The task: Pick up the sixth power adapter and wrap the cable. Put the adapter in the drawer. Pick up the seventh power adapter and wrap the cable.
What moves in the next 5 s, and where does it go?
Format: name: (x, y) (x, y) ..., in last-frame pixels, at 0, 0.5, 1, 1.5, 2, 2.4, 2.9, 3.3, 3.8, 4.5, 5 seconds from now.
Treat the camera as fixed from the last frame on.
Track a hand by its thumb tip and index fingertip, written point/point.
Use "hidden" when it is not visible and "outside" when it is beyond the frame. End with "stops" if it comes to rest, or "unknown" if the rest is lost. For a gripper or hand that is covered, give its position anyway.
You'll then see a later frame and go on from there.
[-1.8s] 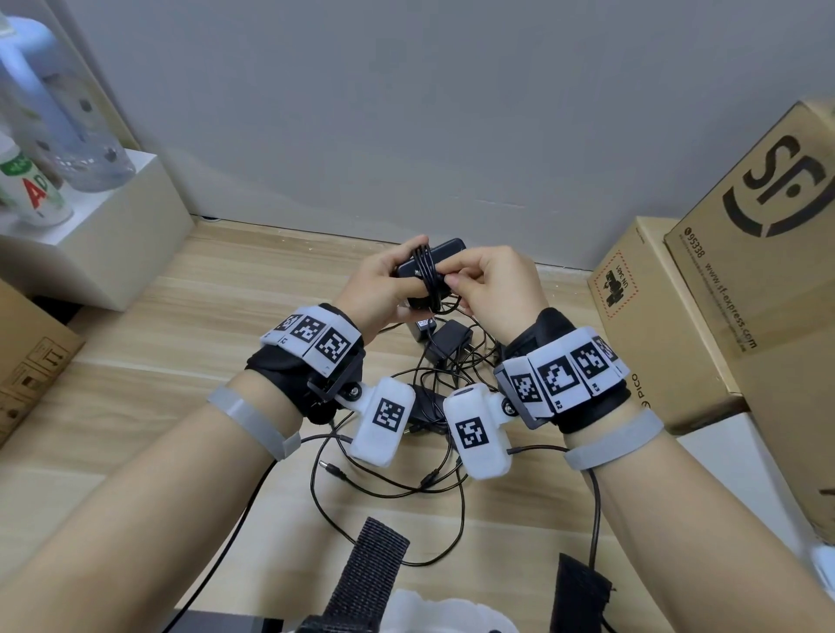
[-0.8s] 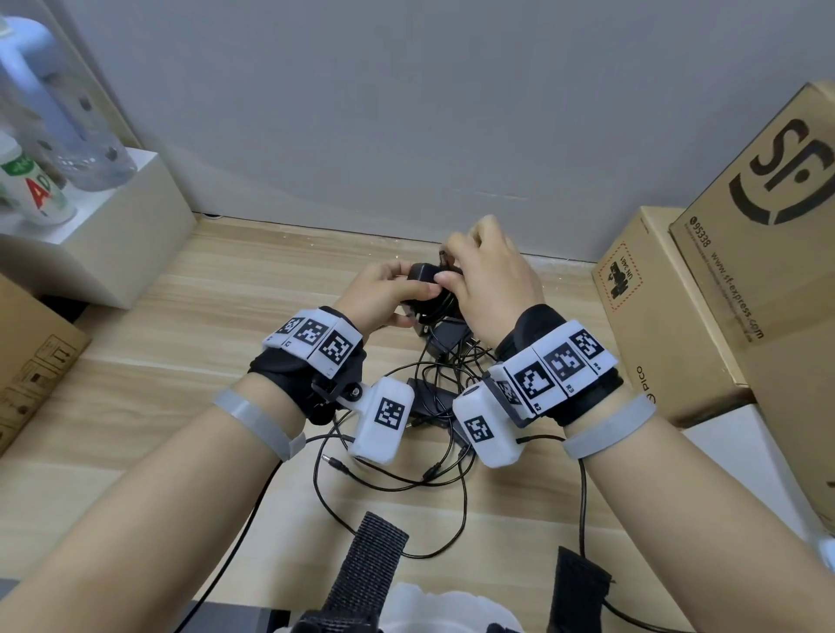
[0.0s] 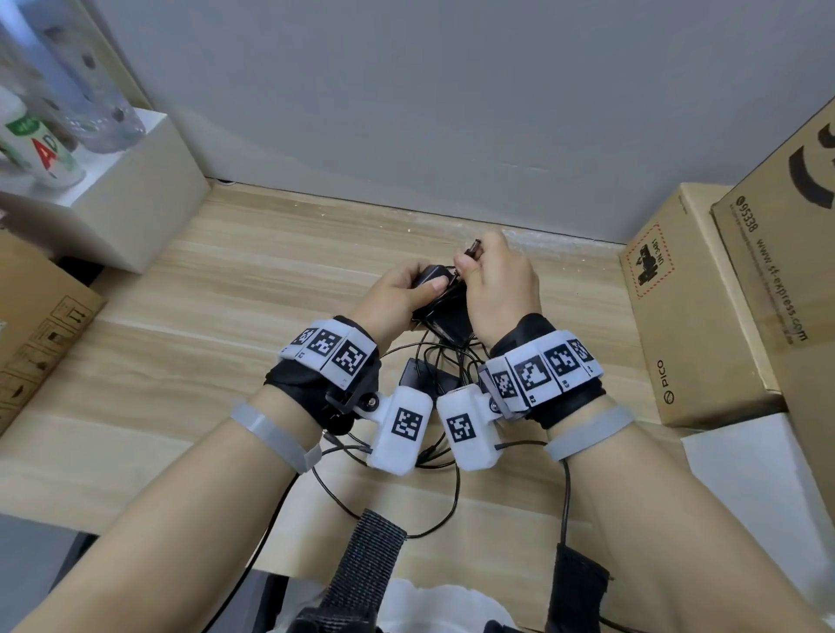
black power adapter with cable: (444, 303) (367, 367) (209, 504) outside outside outside outside hidden hidden hidden hidden
black power adapter with cable: (428, 380) (428, 380) (428, 380) (428, 380) (428, 380) (428, 380) (428, 380) (428, 380) (420, 379) (423, 379) (391, 297)
left hand: (442, 281)/(447, 279) (373, 336)/(354, 334) (197, 444)/(204, 452) outside outside outside outside (128, 508)/(128, 494) (398, 385)/(399, 361) (411, 395)/(409, 354) (374, 283)/(370, 293)
right hand: (456, 250)/(469, 255) (384, 332)/(382, 319) (198, 473)/(201, 458) outside (136, 626)/outside (151, 631)/outside outside/(136, 605) (186, 492)/(181, 467) (427, 391)/(417, 375) (440, 403)/(432, 362) (449, 363)/(447, 323)

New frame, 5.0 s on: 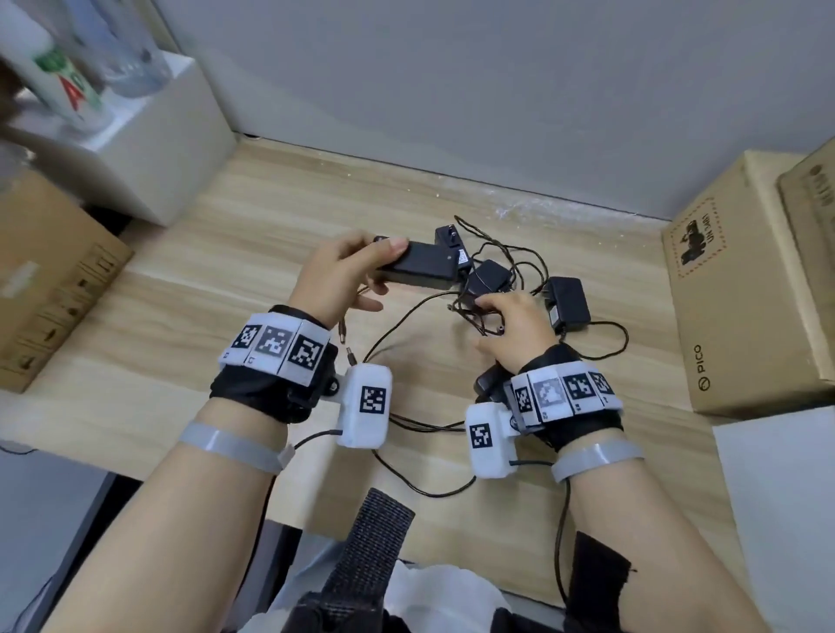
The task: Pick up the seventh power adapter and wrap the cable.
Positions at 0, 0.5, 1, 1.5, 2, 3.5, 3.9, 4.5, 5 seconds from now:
black power adapter with cable: (417, 262) (406, 131) (433, 181) (437, 195) (425, 254) (424, 292) (465, 232) (463, 186) (450, 201)
left hand: (403, 243)/(398, 255) (373, 125)/(436, 166) (427, 170)/(442, 176) (443, 210)/(432, 186) (429, 278)/(429, 239) (418, 308)/(432, 274) (448, 231)/(478, 202) (466, 193)/(467, 172) (459, 206)/(434, 188)
right hand: (473, 335)/(473, 295) (501, 156)/(477, 172) (483, 211)/(470, 203) (431, 252)/(429, 280) (420, 244)/(437, 243) (443, 259)/(443, 269) (466, 278)/(467, 290) (459, 258)/(455, 267) (433, 266)/(426, 286)

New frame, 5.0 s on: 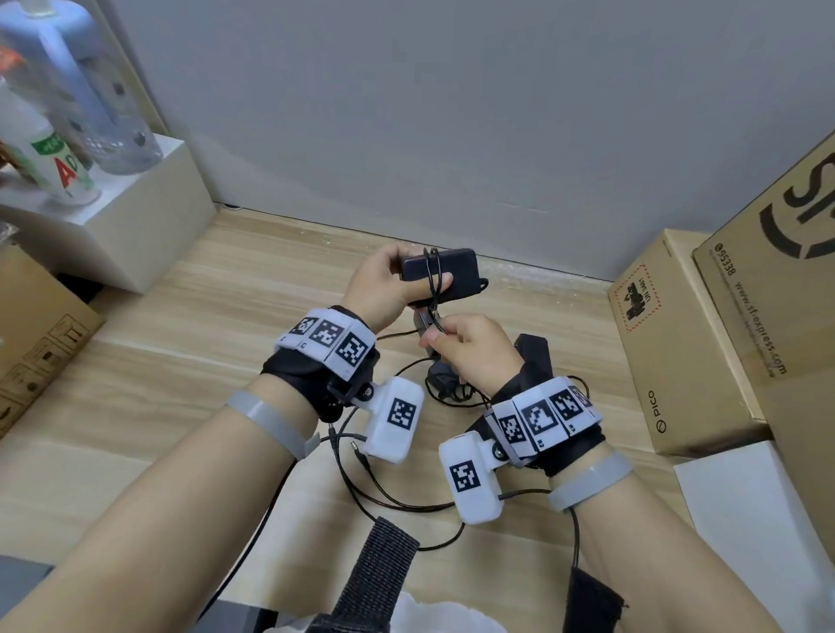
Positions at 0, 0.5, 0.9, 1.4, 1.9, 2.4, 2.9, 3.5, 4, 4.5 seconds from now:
black power adapter with cable: (441, 275) (421, 334) (455, 318) (433, 281) (408, 278) (418, 276) (414, 260) (436, 342) (448, 278) (429, 273)
left hand: (447, 278)/(425, 264) (420, 344)/(427, 312) (463, 328)/(458, 311) (433, 273)/(447, 283) (406, 258)/(414, 277) (409, 267)/(424, 282) (421, 252)/(411, 258) (436, 346)/(433, 316) (447, 293)/(451, 259) (434, 275)/(418, 255)
right hand: (425, 331)/(420, 350) (433, 331)/(437, 331) (468, 332)/(460, 320) (479, 304)/(461, 304) (507, 313)/(491, 330) (478, 345)/(460, 321) (425, 316)/(415, 339) (428, 310)/(448, 316) (459, 299)/(448, 323) (432, 326)/(431, 349)

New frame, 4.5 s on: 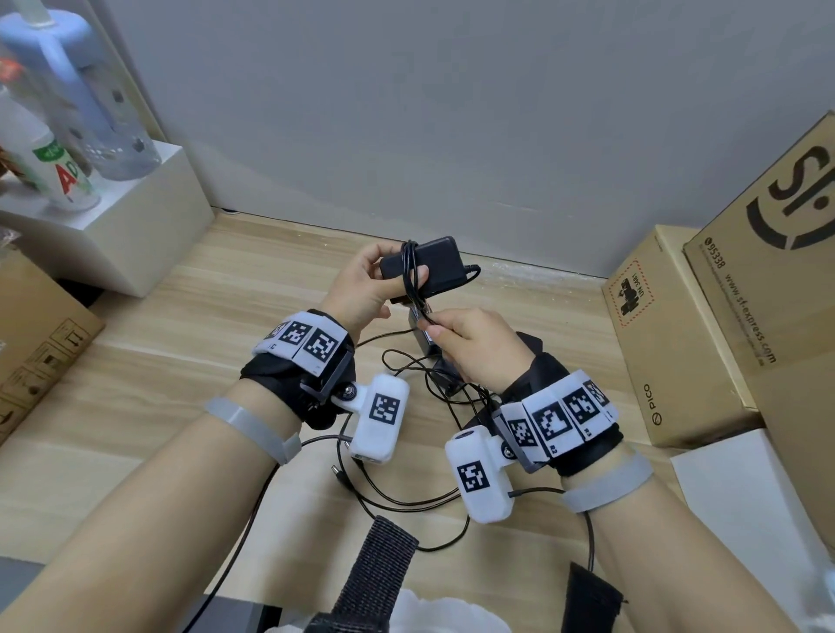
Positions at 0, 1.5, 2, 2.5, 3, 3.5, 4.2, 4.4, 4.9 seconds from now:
black power adapter with cable: (424, 269) (434, 273) (438, 275) (439, 284) (426, 301) (432, 337) (261, 460) (172, 549) outside
left hand: (429, 270)/(413, 252) (429, 290)/(430, 243) (430, 294)/(433, 247) (442, 307)/(439, 255) (430, 323)/(427, 293) (430, 345)/(430, 322) (243, 432)/(260, 421) (148, 515)/(171, 500) outside
right hand: (428, 321)/(427, 344) (459, 272)/(453, 264) (452, 282)/(441, 275) (440, 278)/(440, 268) (428, 289)/(427, 270) (437, 292)/(447, 295) (267, 412)/(284, 415) (192, 513)/(197, 501) outside

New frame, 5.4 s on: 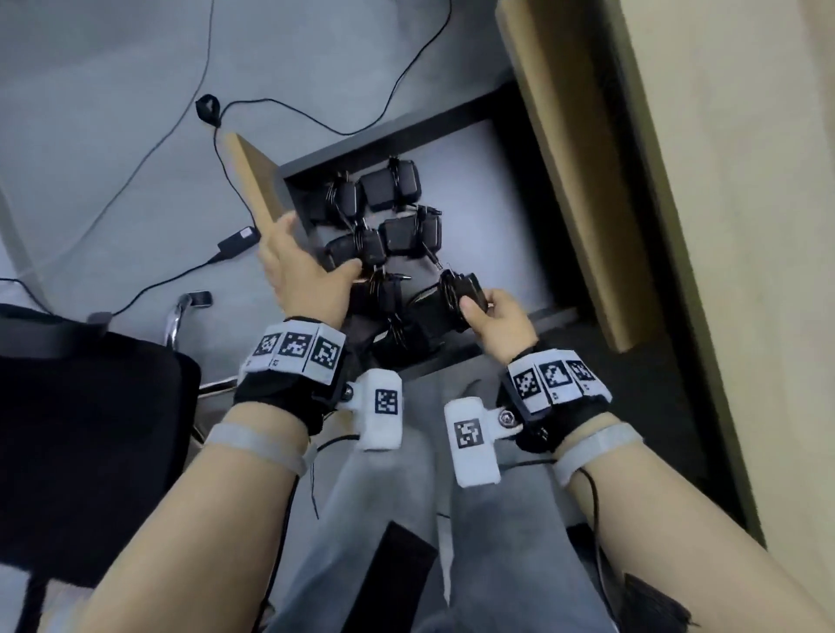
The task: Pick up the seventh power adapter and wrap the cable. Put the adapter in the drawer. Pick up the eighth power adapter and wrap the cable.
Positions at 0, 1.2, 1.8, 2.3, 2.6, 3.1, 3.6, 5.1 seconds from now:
black power adapter with cable: (444, 305) (426, 280) (426, 280) hidden hidden hidden hidden hidden
left hand: (356, 258)/(297, 218) (343, 249)/(320, 249) outside outside outside outside outside unknown
right hand: (456, 299)/(466, 308) (469, 254)/(463, 247) outside outside outside outside outside outside

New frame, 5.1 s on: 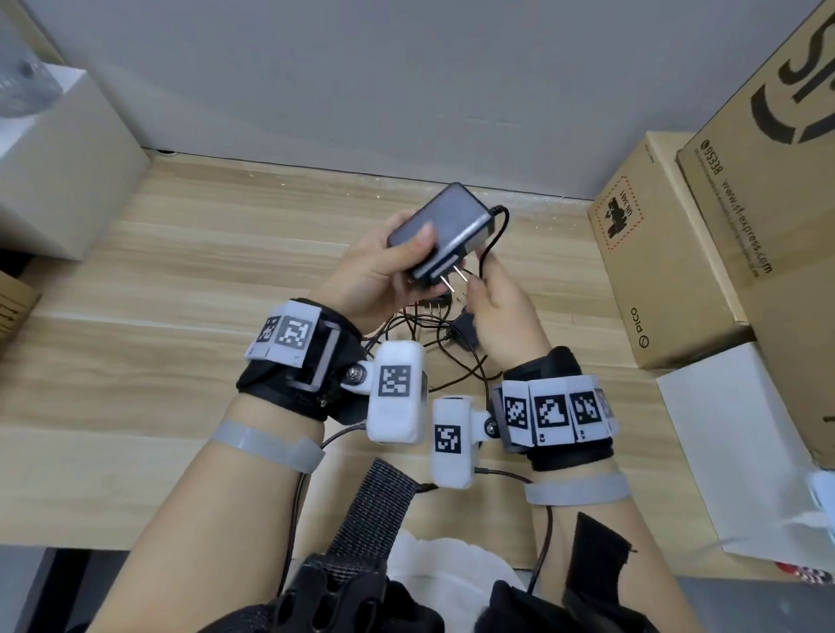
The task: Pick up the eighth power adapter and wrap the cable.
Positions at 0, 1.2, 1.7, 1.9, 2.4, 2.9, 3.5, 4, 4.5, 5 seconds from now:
black power adapter with cable: (441, 232) (449, 254) (449, 308) (454, 263) (444, 238) (444, 300) (464, 229) (444, 249) (452, 304) (463, 238)
left hand: (452, 228)/(448, 220) (455, 263)/(457, 223) (442, 330)/(458, 276) (447, 277)/(462, 235) (447, 250)/(431, 221) (440, 309)/(448, 265) (467, 256)/(452, 201) (446, 265)/(436, 215) (440, 319)/(456, 267) (467, 262)/(454, 211)
right hand: (467, 273)/(455, 241) (428, 299)/(415, 323) (474, 264)/(483, 258) (484, 259)/(470, 257) (435, 293)/(421, 306) (434, 297)/(444, 289) (462, 278)/(443, 280) (432, 296)/(423, 306) (483, 270)/(483, 270) (453, 281)/(435, 286)

